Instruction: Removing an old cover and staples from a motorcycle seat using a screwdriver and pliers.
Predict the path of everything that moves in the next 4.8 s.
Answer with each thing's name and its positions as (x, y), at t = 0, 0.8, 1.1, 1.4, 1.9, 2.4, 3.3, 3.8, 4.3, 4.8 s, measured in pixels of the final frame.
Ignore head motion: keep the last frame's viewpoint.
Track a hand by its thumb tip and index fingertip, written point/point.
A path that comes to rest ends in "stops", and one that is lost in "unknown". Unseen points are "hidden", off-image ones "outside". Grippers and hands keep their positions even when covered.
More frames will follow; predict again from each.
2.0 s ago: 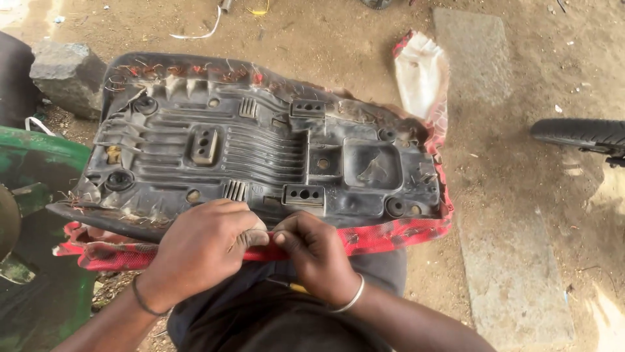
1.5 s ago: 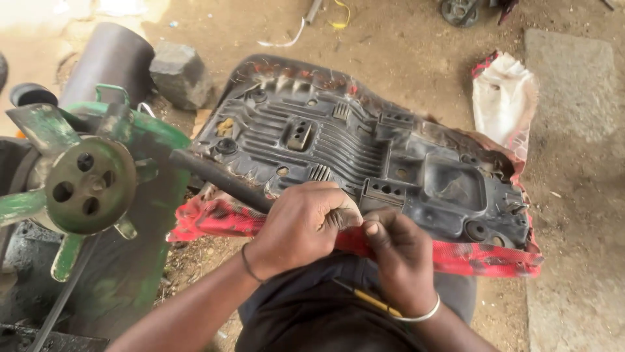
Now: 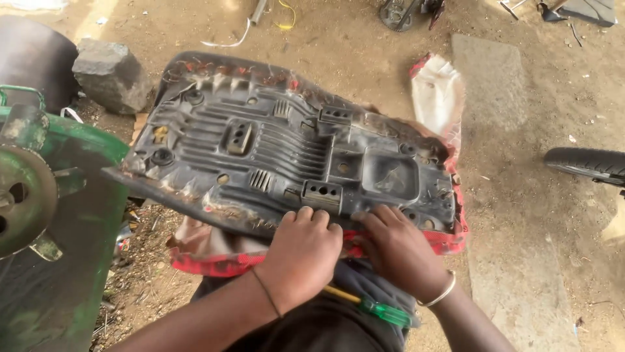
black motorcycle seat: (293, 152) (290, 152) (293, 152) (305, 154) (306, 155) (311, 161) (317, 150) (314, 152) (331, 139) (350, 155)
red seat cover with white lining: (344, 246) (332, 248) (336, 245) (346, 244) (347, 257) (363, 264) (382, 266) (356, 284) (387, 269) (318, 251)
left hand: (331, 253)/(327, 243) (326, 238)/(331, 226) (325, 237)/(333, 227) (339, 238)/(345, 234) (352, 292)/(343, 253) (369, 269)/(351, 267) (360, 263)/(369, 256) (349, 338)/(333, 289) (382, 281)/(379, 264) (368, 337)/(361, 317)
right hand: (359, 242)/(356, 218) (346, 248)/(343, 229) (353, 244)/(345, 230) (358, 243)/(356, 236) (375, 262)/(375, 246) (380, 264)/(374, 254) (398, 269)/(391, 265) (385, 297)/(388, 265) (400, 281)/(397, 279) (394, 324)/(395, 319)

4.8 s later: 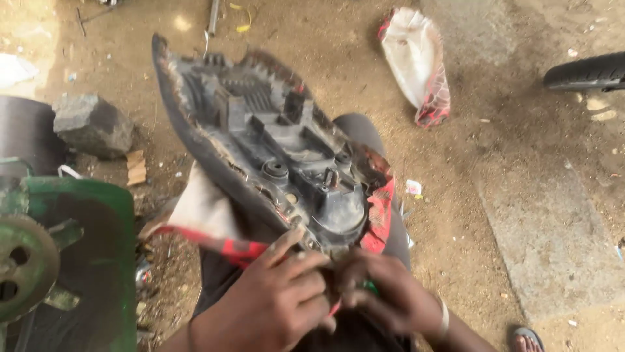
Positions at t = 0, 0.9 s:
black motorcycle seat: (269, 152) (267, 137)
red seat cover with white lining: (259, 254) (306, 263)
left hand: (326, 325)/(316, 308) (280, 192)/(219, 145)
right hand: (344, 308)/(349, 301) (357, 290)/(361, 287)

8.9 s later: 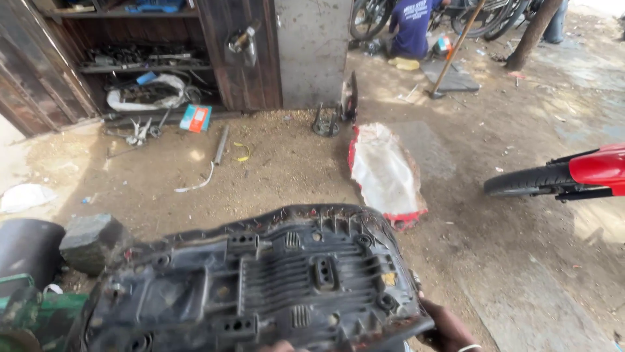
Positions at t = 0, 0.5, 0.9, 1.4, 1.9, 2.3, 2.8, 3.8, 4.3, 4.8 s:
black motorcycle seat: (254, 288) (262, 293) (264, 287) (261, 311) (259, 297) (239, 304) (229, 307) stops
metal pliers: (416, 284) (428, 295) (425, 286) (426, 308) (442, 266) (502, 268) outside outside (451, 340) outside
right hand: (419, 297)/(416, 312) (432, 304)/(424, 316) (425, 292)/(422, 307) (426, 316)/(423, 333) (429, 282)/(425, 279) (505, 329)/(488, 289) outside outside outside/(467, 337) outside

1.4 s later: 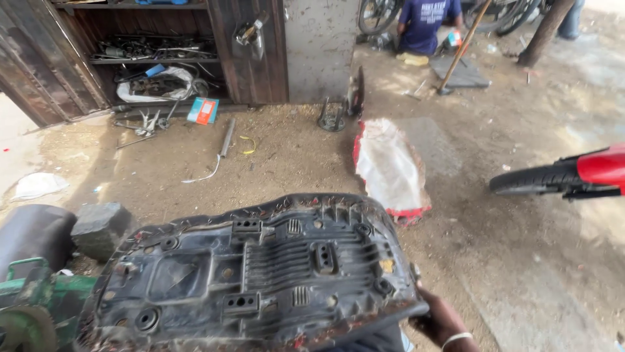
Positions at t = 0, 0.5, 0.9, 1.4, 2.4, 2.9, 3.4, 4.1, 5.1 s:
black motorcycle seat: (254, 274) (253, 261) (229, 265) (221, 268) (225, 269) (224, 264) (223, 268) (224, 263) (222, 270)
metal pliers: (417, 277) (436, 237) (495, 239) (406, 348) (423, 344) (437, 306) (396, 332) (436, 329) (407, 309)
left hand: (52, 180)/(71, 164) (104, 189)/(123, 178) (293, 324)/(304, 306) (302, 334)/(322, 315) (294, 312)/(320, 305) (295, 301)/(323, 288) (296, 298)/(321, 286) stops
right hand: (417, 284)/(413, 299) (421, 253)/(418, 250) (491, 297)/(479, 259) outside/(423, 348) outside (470, 347)/(453, 303) (458, 351)/(439, 323) outside (485, 326)/(432, 291)

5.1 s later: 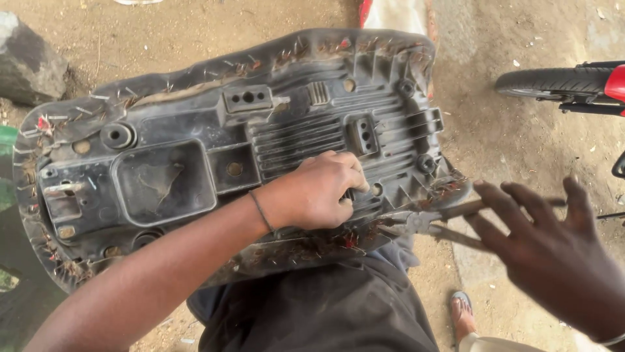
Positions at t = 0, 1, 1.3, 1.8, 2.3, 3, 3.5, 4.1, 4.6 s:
metal pliers: (439, 223) (476, 216) (448, 207) (433, 210) (502, 217) (482, 203) (472, 195) (620, 207) (474, 216)
right hand: (524, 246)/(474, 210) (517, 256)/(502, 228) (521, 220)/(500, 186) (491, 199)/(484, 183) (486, 256)/(480, 255) (543, 211)/(527, 176) (520, 199)/(536, 184) (521, 225)/(535, 217) (515, 240)/(505, 217)

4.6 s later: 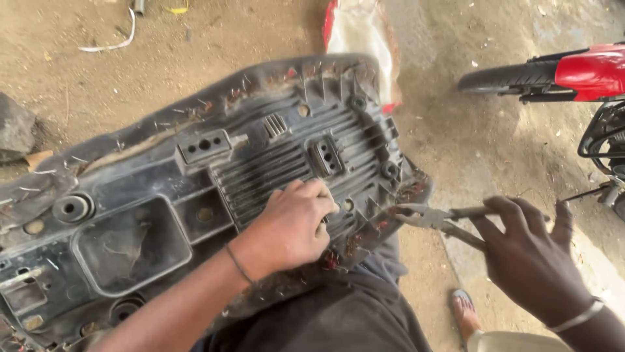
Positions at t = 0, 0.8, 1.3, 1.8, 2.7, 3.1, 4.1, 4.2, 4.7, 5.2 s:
metal pliers: (449, 221) (454, 214) (480, 235) (455, 218) (462, 220) (465, 204) (438, 208) (449, 202) (457, 163) (446, 223)
left hand: (316, 229)/(332, 214) (316, 227)/(333, 209) (315, 234)/(332, 216) (318, 228)/(336, 202) (318, 225)/(332, 201) (321, 225)/(333, 202) (320, 227)/(333, 202) (319, 227)/(330, 202) (321, 227)/(332, 203) (320, 233)/(335, 206)
right hand: (491, 240)/(478, 218) (515, 232)/(512, 215) (477, 263)/(468, 252) (490, 254)/(486, 229) (511, 247)/(507, 235) (534, 229)/(530, 213) (459, 234)/(450, 212) (479, 231)/(463, 204) (509, 142)/(492, 126) (447, 247)/(441, 246)

